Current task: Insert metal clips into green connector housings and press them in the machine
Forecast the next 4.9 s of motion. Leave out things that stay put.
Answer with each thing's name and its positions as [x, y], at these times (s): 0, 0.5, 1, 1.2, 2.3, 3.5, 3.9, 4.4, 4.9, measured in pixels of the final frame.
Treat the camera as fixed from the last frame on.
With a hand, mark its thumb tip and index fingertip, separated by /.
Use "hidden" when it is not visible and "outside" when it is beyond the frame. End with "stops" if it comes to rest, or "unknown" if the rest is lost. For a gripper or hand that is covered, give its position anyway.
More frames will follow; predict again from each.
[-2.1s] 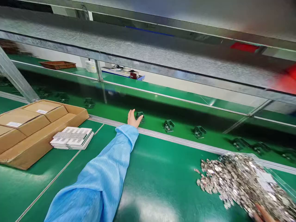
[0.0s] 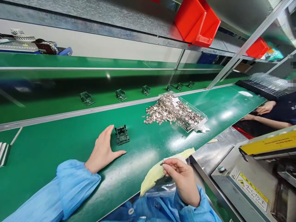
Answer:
green connector housing: [122, 134] [140, 137] [146, 142] [145, 144] [159, 163] [162, 166] [159, 164] [160, 168] [163, 172]
left hand: [123, 148]/[113, 126] [135, 147]/[137, 134] [137, 142]/[147, 145] [138, 149]/[148, 142] [155, 171]/[157, 156] [157, 168]/[159, 157] [157, 166]/[156, 155] [158, 170]/[158, 158] [160, 174]/[158, 161]
right hand: [163, 165]/[164, 163] [160, 161]/[160, 160] [168, 163]/[166, 162] [170, 163]/[169, 163] [163, 164]/[162, 166] [165, 165]/[164, 168] [164, 166]/[163, 166] [164, 168]/[167, 169] [168, 174]/[167, 173]

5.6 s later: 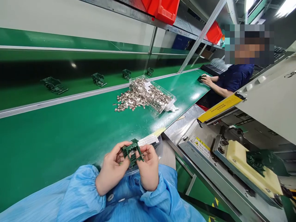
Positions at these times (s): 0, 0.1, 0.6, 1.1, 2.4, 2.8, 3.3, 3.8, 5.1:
green connector housing: [133, 152] [133, 153] [149, 162] [155, 133] [157, 133] [157, 134] [153, 135] [153, 138] outside
green connector housing: [259, 160] [259, 160] [259, 160] [259, 160] [259, 160] [259, 160] [259, 160] [259, 160] [270, 163]
left hand: [131, 156]/[131, 144] [132, 156]/[131, 145] [144, 166]/[146, 153] [158, 136]/[154, 127] [156, 136]/[154, 128] [156, 137]/[155, 128] [152, 138]/[150, 129] [150, 143]/[151, 132] [282, 178]/[279, 152]
right hand: [135, 152]/[141, 152] [136, 152]/[142, 154] [152, 161]/[156, 164] [155, 140]/[151, 146] [157, 142]/[150, 150] [151, 145]/[145, 153] [158, 149]/[154, 149] [154, 141]/[153, 141] outside

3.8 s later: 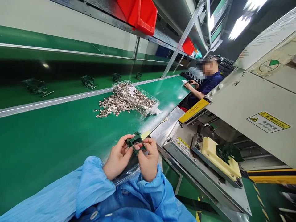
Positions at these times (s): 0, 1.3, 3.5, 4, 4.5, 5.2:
green connector housing: [136, 142] outside [207, 132] stops
green connector housing: [226, 152] [230, 152] hidden hidden [2, 88] [2, 88]
left hand: [134, 148]/[134, 137] [238, 163]/[235, 143] unknown
right hand: [138, 146]/[136, 146] [272, 184]/[292, 189] [177, 163]/[176, 162] [144, 146]/[139, 154] [144, 145]/[141, 152] [145, 144]/[140, 152]

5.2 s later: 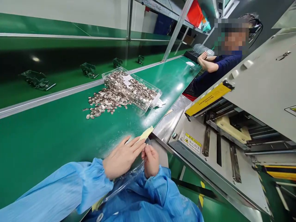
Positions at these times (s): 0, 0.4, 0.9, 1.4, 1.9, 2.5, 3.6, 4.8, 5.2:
left hand: [136, 154]/[147, 146] [131, 152]/[145, 145] [134, 153]/[146, 145] [130, 177]/[144, 172] [128, 179]/[136, 173] [121, 181]/[132, 179] [121, 181]/[123, 179] [118, 181]/[120, 180] [112, 182]/[114, 180]
right hand: [147, 145]/[142, 153] [147, 145]/[142, 152] [141, 152]/[138, 162] [134, 175]/[132, 180] [131, 175]/[128, 175] [129, 177]/[126, 177] [124, 177]/[122, 179] [121, 174]/[120, 176] [116, 173]/[116, 177]

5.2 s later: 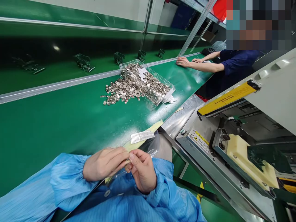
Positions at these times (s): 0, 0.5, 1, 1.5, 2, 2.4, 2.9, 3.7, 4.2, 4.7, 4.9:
left hand: [126, 161]/[128, 160] [115, 164]/[116, 164] [77, 150]/[81, 151] [7, 156]/[30, 147] [10, 155]/[21, 154] [8, 154]/[25, 146] outside outside outside outside outside
right hand: [131, 154]/[129, 158] [117, 155]/[116, 160] [105, 146]/[101, 146] [59, 146]/[52, 147] [20, 154]/[14, 156] outside/[6, 155] [68, 158]/[66, 162] outside outside [67, 141]/[63, 145] [38, 143]/[37, 125]

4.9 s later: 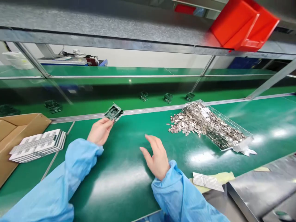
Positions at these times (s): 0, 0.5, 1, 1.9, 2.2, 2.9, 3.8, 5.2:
green connector housing: [114, 113] [157, 192] [145, 173] [146, 172] [147, 172] [143, 174] [48, 152] [127, 175]
left hand: [117, 119]/[112, 122] [156, 205]/[153, 165] [151, 184]/[145, 157] [149, 179]/[143, 158] [147, 177]/[144, 160] [140, 173]/[141, 160] [78, 148]/[74, 143] [127, 172]/[125, 156]
right hand: [143, 148]/[146, 137] [146, 200]/[149, 171] [169, 130]/[169, 130] [150, 173]/[149, 176] [150, 172]/[150, 178] [145, 173]/[150, 178] [102, 142]/[101, 143] [132, 166]/[134, 169]

